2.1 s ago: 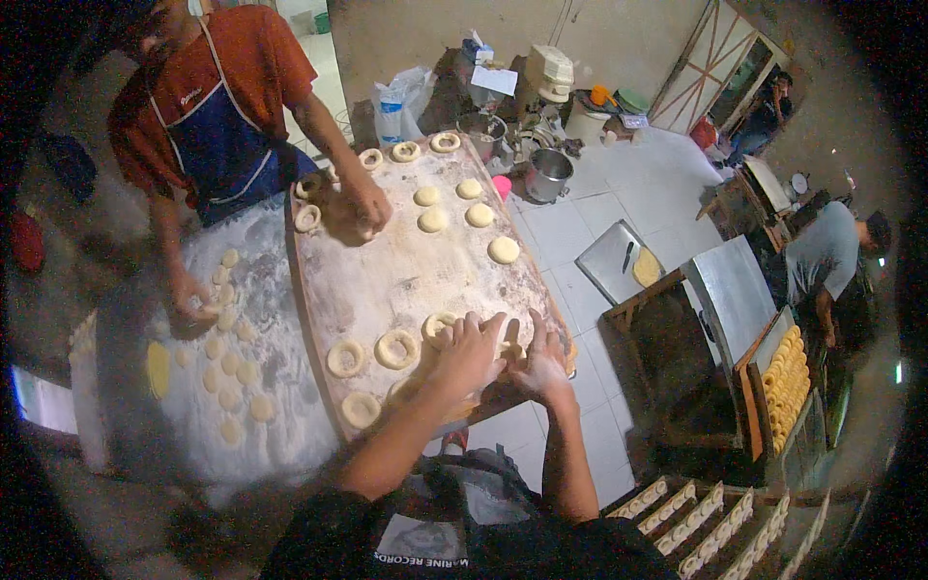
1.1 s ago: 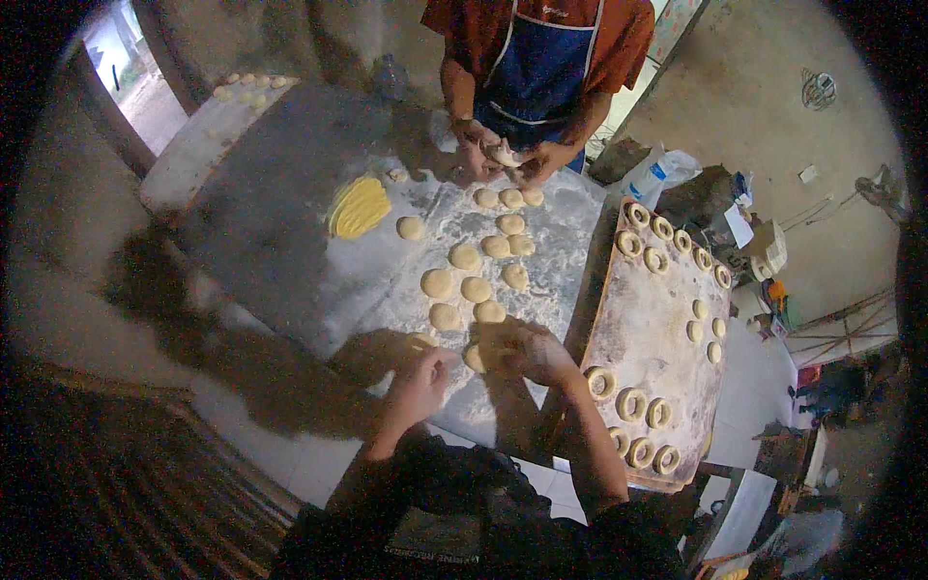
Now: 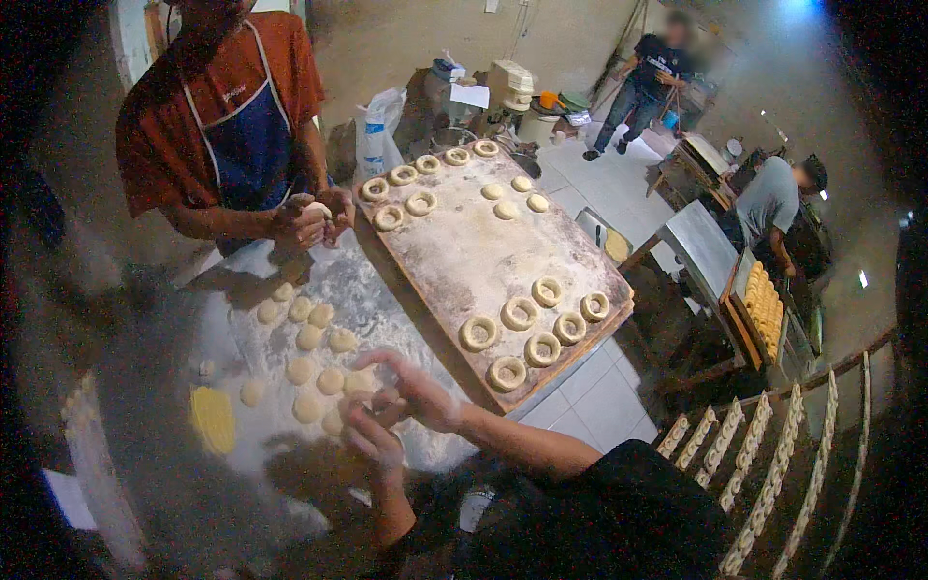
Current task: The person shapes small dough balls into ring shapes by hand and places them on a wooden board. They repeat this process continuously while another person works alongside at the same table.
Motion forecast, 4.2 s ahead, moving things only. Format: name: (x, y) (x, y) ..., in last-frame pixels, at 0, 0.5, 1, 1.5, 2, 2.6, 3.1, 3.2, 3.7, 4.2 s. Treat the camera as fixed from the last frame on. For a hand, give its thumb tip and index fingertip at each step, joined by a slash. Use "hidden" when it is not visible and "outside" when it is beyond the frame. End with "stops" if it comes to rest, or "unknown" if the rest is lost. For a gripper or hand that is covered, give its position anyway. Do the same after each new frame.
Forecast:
dough piece: (371, 407) (523, 326) (620, 280) (601, 291) (606, 288) stops
dough piece: (386, 418) (386, 418) (386, 418) (386, 418) (386, 418) (376, 424) (350, 443) (369, 444) (430, 385) (561, 288)
left hand: (351, 417)/(339, 392) (518, 318)/(506, 317) (614, 277)/(609, 276) (597, 289)/(585, 259) (577, 300)/(568, 267) (392, 436)/(386, 430) (347, 447)/(325, 433) (357, 447)/(336, 433) (422, 380)/(425, 375) (553, 283)/(552, 283)
right hand: (378, 382)/(359, 367) (520, 314)/(511, 296) (618, 281)/(603, 269) (603, 289)/(615, 264) (588, 282)/(592, 257) (383, 422)/(375, 409) (355, 455)/(330, 419) (371, 435)/(350, 416) (431, 380)/(423, 356) (578, 278)/(551, 269)

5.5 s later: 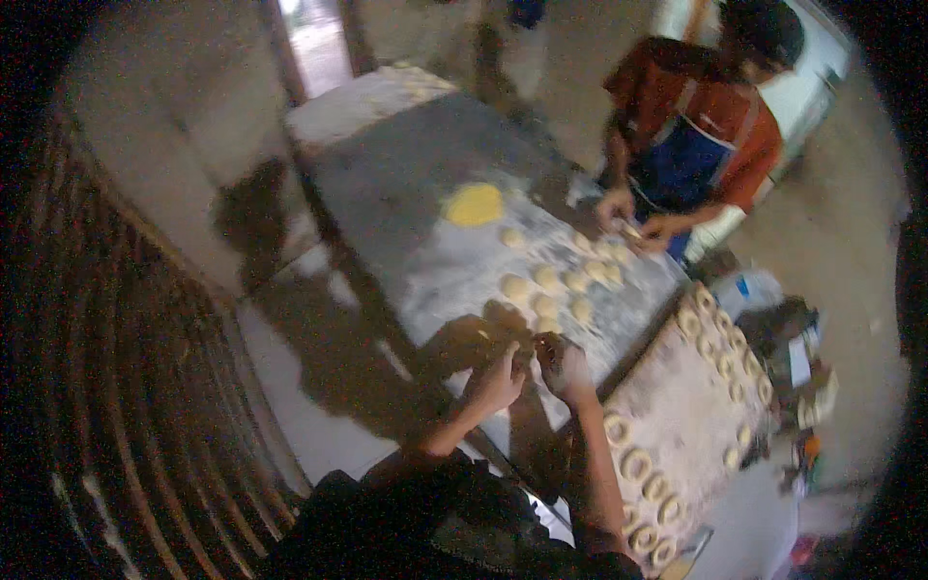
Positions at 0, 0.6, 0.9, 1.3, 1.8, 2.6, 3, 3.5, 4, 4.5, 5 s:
dough piece: (529, 349) (538, 343) (543, 340) (550, 335) (671, 466) (697, 532) (688, 511) (686, 523) stops
dough piece: (548, 326) (548, 326) (548, 326) (548, 326) (548, 326) (548, 326) (548, 326) (548, 326) (536, 333) (522, 356) (579, 380)
left hand: (536, 378)/(535, 354) (446, 311)/(441, 296) (474, 300)/(470, 286) (555, 354)/(556, 325) (659, 477)/(661, 468) (716, 516)/(723, 498) (683, 512)/(707, 487) (544, 390)/(550, 367) (524, 340)/(524, 326) (509, 346)/(518, 328) (577, 355)/(580, 358)
right hand: (544, 356)/(542, 344) (479, 285)/(472, 254) (489, 289)/(492, 253) (556, 352)/(563, 321) (679, 468)/(676, 449) (718, 521)/(713, 509) (677, 513)/(699, 511) (571, 384)/(578, 377) (534, 343)/(550, 324) (541, 345)/(549, 320) (605, 374)/(606, 361)

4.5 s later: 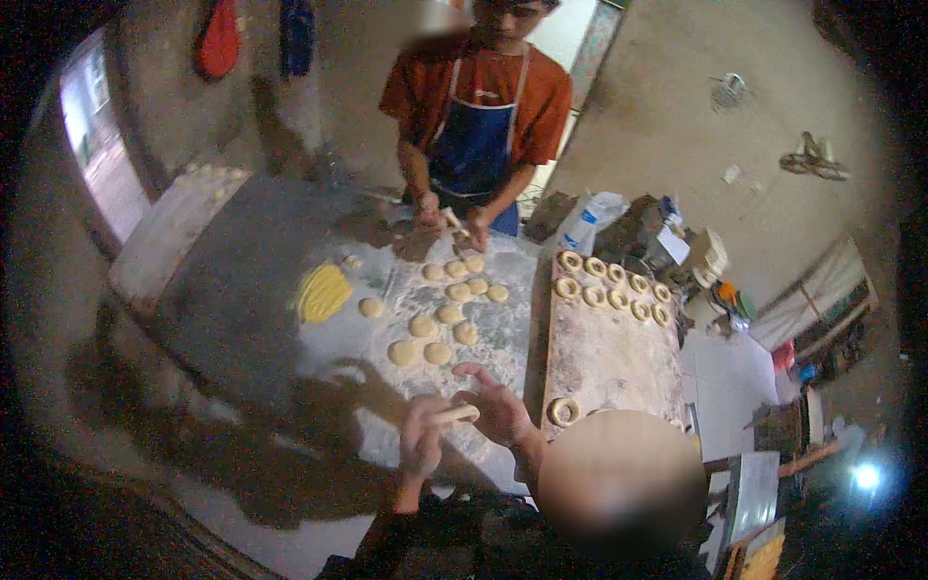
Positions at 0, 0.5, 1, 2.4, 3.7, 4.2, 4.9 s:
dough piece: (455, 415) (516, 402) (562, 394) (566, 377) stops
dough piece: (389, 409) (389, 409) (389, 409) (403, 410) (517, 374) (609, 395) hidden
left hand: (439, 414)/(436, 394) (501, 386)/(504, 384) (575, 384)/(574, 378) (397, 420)/(387, 414) (506, 365)/(512, 363) (604, 381)/(604, 376) (570, 385)/(571, 354)
right hand: (468, 399)/(458, 371) (536, 387)/(529, 375) (587, 371)/(575, 361) (405, 414)/(402, 396) (538, 363)/(525, 353) (636, 377)/(619, 361) (585, 375)/(601, 352)

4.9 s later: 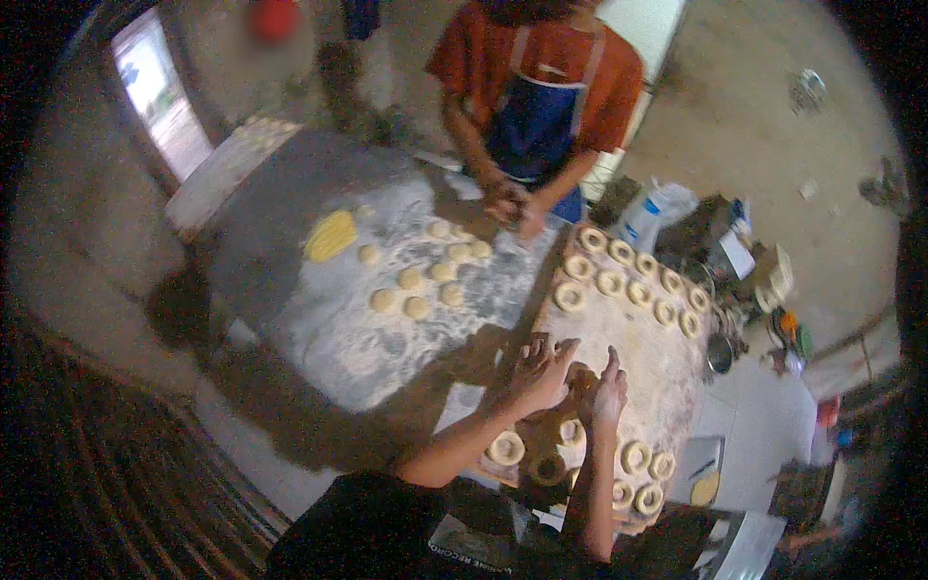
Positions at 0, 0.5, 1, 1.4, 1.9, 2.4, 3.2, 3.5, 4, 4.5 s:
dough piece: (416, 307) (398, 308) (375, 302) (391, 327) (521, 360) (609, 391) (615, 400) stops
dough piece: (410, 277) (410, 277) (410, 277) (410, 277) (410, 277) (410, 277) (410, 277) (410, 277) (390, 286) (396, 307)
left hand: (553, 377)/(563, 341) (397, 335)/(389, 315) (376, 312)/(372, 293) (385, 308)/(392, 295) (520, 341)/(516, 343) (624, 378)/(620, 377) (596, 386)/(610, 351) (432, 326)/(422, 302) (385, 294)/(388, 289) (390, 305)/(390, 285)
right hand: (576, 370)/(602, 349) (401, 307)/(413, 296) (386, 296)/(390, 275) (403, 304)/(410, 291) (542, 348)/(544, 325) (638, 391)/(632, 370) (610, 387)/(628, 370) (443, 312)/(458, 297) (392, 298)/(401, 274) (408, 295)/(416, 275)

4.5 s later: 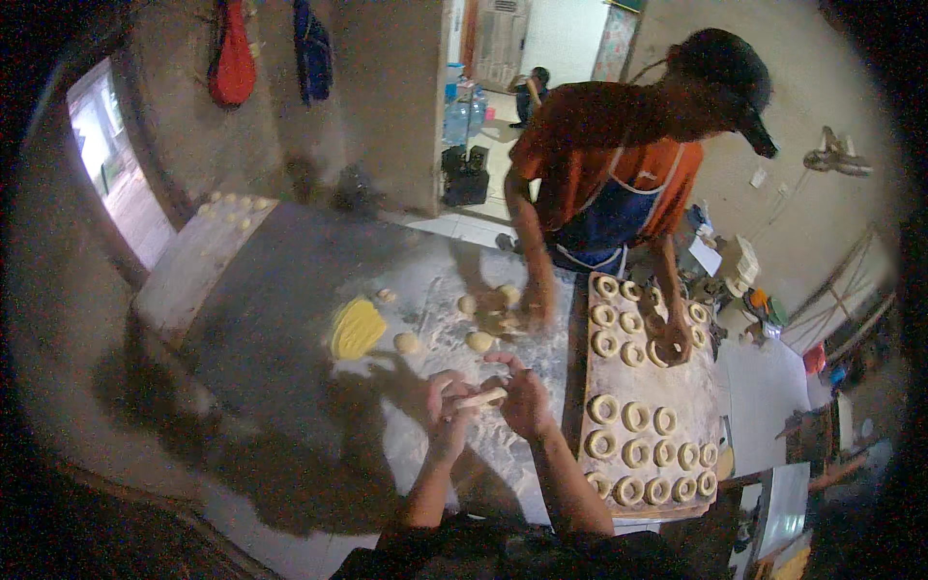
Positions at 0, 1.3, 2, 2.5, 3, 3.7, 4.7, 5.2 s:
dough piece: (480, 399) (700, 414) (687, 419) stops
dough piece: (438, 389) (438, 389) (438, 389) (424, 386) (446, 400) (629, 402) (701, 417) (704, 420)
left hand: (469, 398)/(462, 377) (703, 400)/(698, 390) (558, 398)/(549, 378) (419, 400)/(413, 392) (437, 400)/(422, 375) (623, 391)/(616, 391) (699, 418)/(701, 397) (645, 399)/(643, 373)
right hand: (491, 385)/(482, 361) (706, 399)/(698, 395) (573, 401)/(572, 390) (424, 399)/(430, 374) (455, 387)/(444, 368) (642, 396)/(633, 384) (689, 418)/(711, 406) (672, 385)/(689, 367)

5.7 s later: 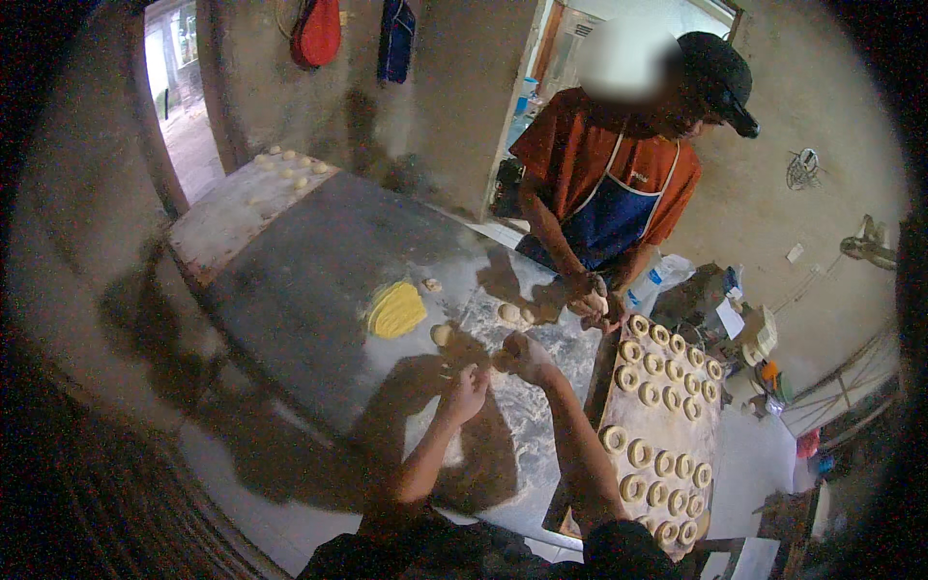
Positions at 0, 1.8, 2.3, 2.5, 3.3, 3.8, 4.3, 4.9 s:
dough piece: (497, 362) (678, 436) (657, 423) hidden hidden hidden hidden (658, 423)
dough piece: (442, 335) (442, 335) (442, 335) (442, 335) (432, 342) (453, 352) (579, 416) (694, 456)
left hand: (485, 377)/(476, 368) (674, 424)/(670, 422) (658, 427)/(662, 391) (660, 427)/(668, 395) (430, 351)/(423, 347) (453, 358)/(447, 339) (560, 400)/(561, 403) (687, 434)/(683, 434)
right hand: (501, 362)/(508, 353) (703, 430)/(689, 415) (655, 421)/(680, 407) (661, 425)/(679, 418) (436, 340)/(441, 329) (471, 359)/(464, 335) (606, 397)/(590, 381) (713, 442)/(702, 431)

